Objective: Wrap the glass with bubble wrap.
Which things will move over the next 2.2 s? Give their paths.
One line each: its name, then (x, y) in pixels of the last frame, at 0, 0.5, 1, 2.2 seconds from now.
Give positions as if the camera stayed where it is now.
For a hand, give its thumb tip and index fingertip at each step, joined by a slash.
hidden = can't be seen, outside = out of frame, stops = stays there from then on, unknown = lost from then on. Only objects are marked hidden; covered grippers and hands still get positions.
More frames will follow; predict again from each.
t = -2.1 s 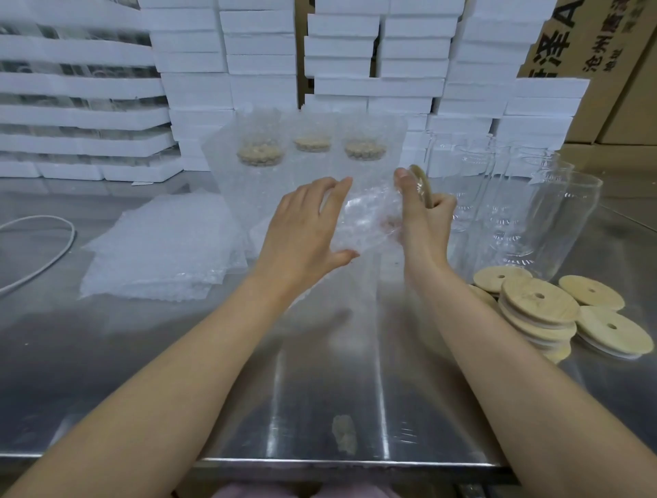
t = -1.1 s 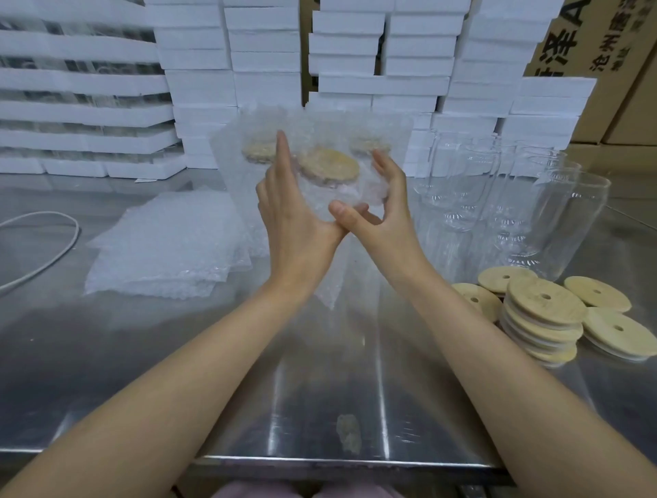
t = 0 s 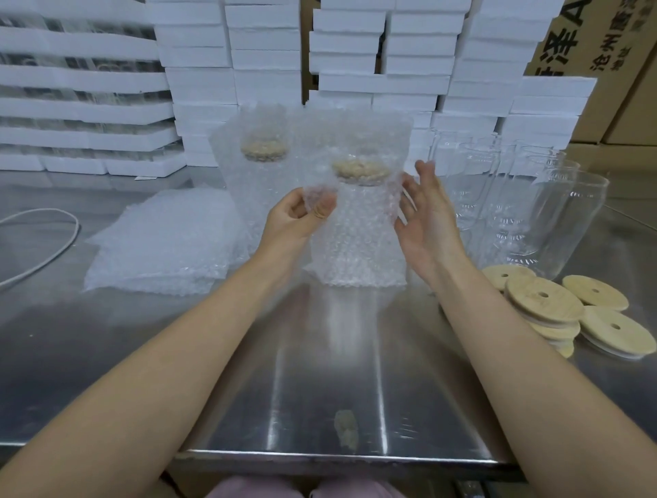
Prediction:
clear glass with wooden lid: (359, 219) (375, 205) (352, 218) (327, 208)
bubble wrap bag: (357, 211) (369, 200) (353, 208) (324, 198)
left hand: (336, 197)/(331, 192) (321, 228)/(331, 247) (295, 235)/(302, 242) (335, 200)/(289, 163)
right hand: (413, 162)/(409, 161) (367, 202)/(367, 182) (346, 228)/(352, 188) (337, 237)/(332, 248)

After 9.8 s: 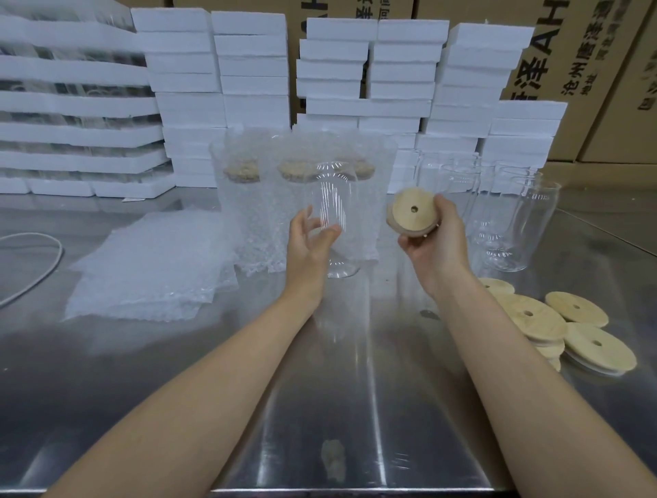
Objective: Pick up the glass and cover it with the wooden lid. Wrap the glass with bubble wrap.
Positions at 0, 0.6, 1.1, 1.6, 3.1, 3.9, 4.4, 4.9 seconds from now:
clear drinking glass: (338, 220) (350, 227) (372, 241) (360, 237) (359, 238) (367, 237) (397, 225) (411, 217)
round wooden lid: (414, 212) (416, 175) (390, 190) (356, 191) (362, 190) (370, 189) (404, 173) (426, 165)
bubble wrap bag: (152, 259) (152, 259) (152, 259) (152, 259) (228, 263) (279, 287) (313, 291) (306, 326)
flat bubble wrap bag: hidden hidden hidden hidden (251, 323) (228, 305) stops
left hand: (339, 227)/(317, 205) (357, 237)/(329, 206) (383, 268)/(352, 209) (375, 258)/(340, 212) (307, 286)/(274, 290) (332, 246)/(332, 254) (314, 273)/(310, 243) (322, 219)/(311, 225)
right hand: (430, 197)/(420, 203) (430, 174)/(417, 171) (384, 204)/(384, 189) (347, 215)/(349, 187) (343, 241)/(393, 185) (347, 239)/(403, 181) (373, 221)/(445, 175) (388, 212)/(459, 175)

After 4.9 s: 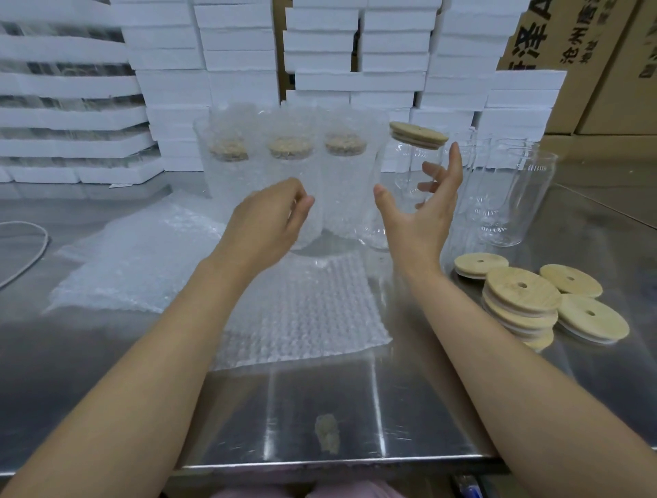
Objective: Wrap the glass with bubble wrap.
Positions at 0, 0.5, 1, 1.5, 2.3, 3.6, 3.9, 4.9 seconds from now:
clear drinking glass: (403, 192) (408, 193) (401, 197) (395, 198) (383, 192) (355, 192) (317, 223) (368, 215)
round wooden lid: (418, 135) (420, 138) (415, 141) (411, 142) (420, 151) (410, 169) (354, 206) (378, 157)
bubble wrap bag: (300, 306) (317, 291) (318, 209) (301, 221) (325, 216) (319, 206) (264, 235) (360, 205)
left hand: (312, 196)/(301, 204) (325, 217)/(328, 210) (297, 199)/(314, 168) (308, 250)/(305, 257) (311, 222)/(321, 231) (344, 233)/(324, 143) (345, 237)/(346, 153) (325, 192)/(326, 216)
right hand: (379, 186)/(453, 146) (384, 186)/(453, 151) (380, 189)/(446, 153) (376, 189)/(441, 152) (375, 184)/(434, 160) (380, 168)/(416, 177) (331, 205)/(373, 215) (377, 172)/(388, 156)

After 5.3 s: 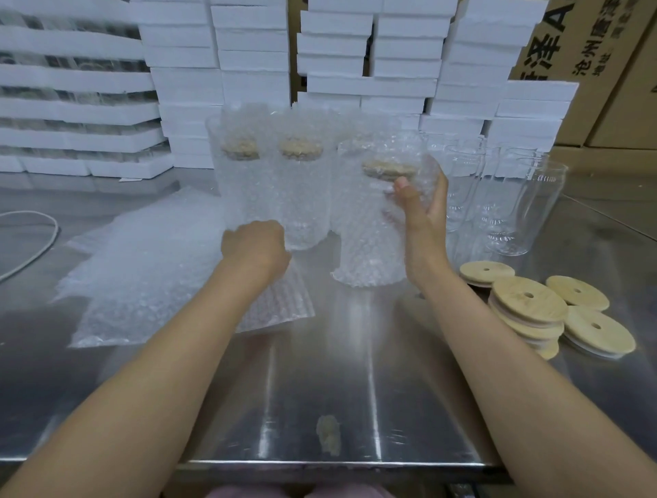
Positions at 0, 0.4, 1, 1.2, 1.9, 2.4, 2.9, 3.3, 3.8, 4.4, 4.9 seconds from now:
clear drinking glass: (380, 223) (385, 227) (389, 230) (386, 230) (374, 219) (364, 227) (351, 233) (351, 233) (370, 226) (373, 222) (363, 230)
round wooden lid: (390, 168) (389, 172) (398, 177) (392, 178) (385, 163) (371, 171) (353, 177) (351, 178) (386, 173) (390, 167) (374, 176)
bubble wrap bag: (376, 214) (382, 216) (389, 218) (386, 216) (370, 207) (361, 212) (351, 214) (351, 213) (357, 211) (361, 209) (353, 211)
left hand: (282, 251)/(276, 248) (384, 278)/(359, 232) (389, 268)/(361, 203) (388, 263)/(357, 209) (319, 245)/(322, 264) (310, 238)/(312, 243) (283, 194)/(311, 214) (321, 176)/(325, 171) (287, 175)/(318, 196) (310, 254)/(316, 259) (296, 220)/(303, 237)
right hand: (393, 176)/(415, 155) (454, 145)/(428, 150) (428, 155)/(397, 165) (452, 150)/(408, 165) (368, 188)/(406, 149) (353, 198)/(381, 153) (416, 194)/(386, 189) (419, 154)/(391, 160) (354, 188)/(402, 142) (362, 182)/(385, 146) (400, 161)/(394, 154)

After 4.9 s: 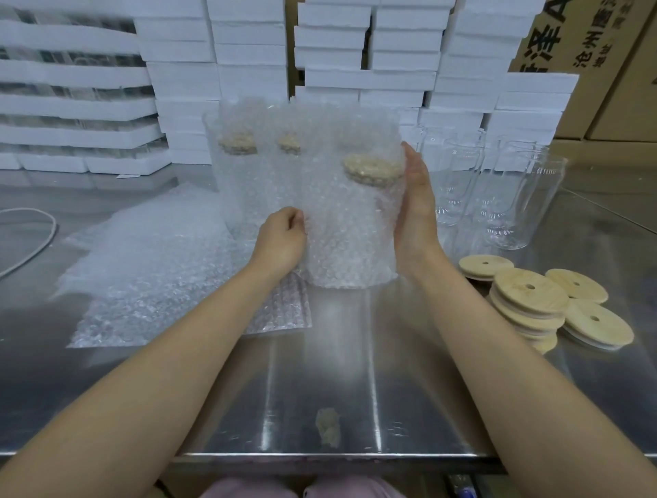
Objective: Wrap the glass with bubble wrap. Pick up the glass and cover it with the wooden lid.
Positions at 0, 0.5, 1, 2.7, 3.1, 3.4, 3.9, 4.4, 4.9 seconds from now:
clear drinking glass: (361, 224) (347, 228) (390, 203) hidden (394, 171) stops
round wooden lid: (373, 169) (348, 172) (400, 145) hidden (403, 135) stops
bubble wrap bag: (351, 205) (349, 208) (381, 190) hidden (394, 162) stops
left hand: (294, 215)/(301, 232) (281, 194)/(298, 198) (308, 206)/(319, 210) (349, 246)/(344, 245) (349, 247)/(344, 244) (347, 252)/(340, 244) stops
right hand: (398, 155)/(392, 148) (404, 157)/(368, 170) (364, 199)/(392, 171) unknown

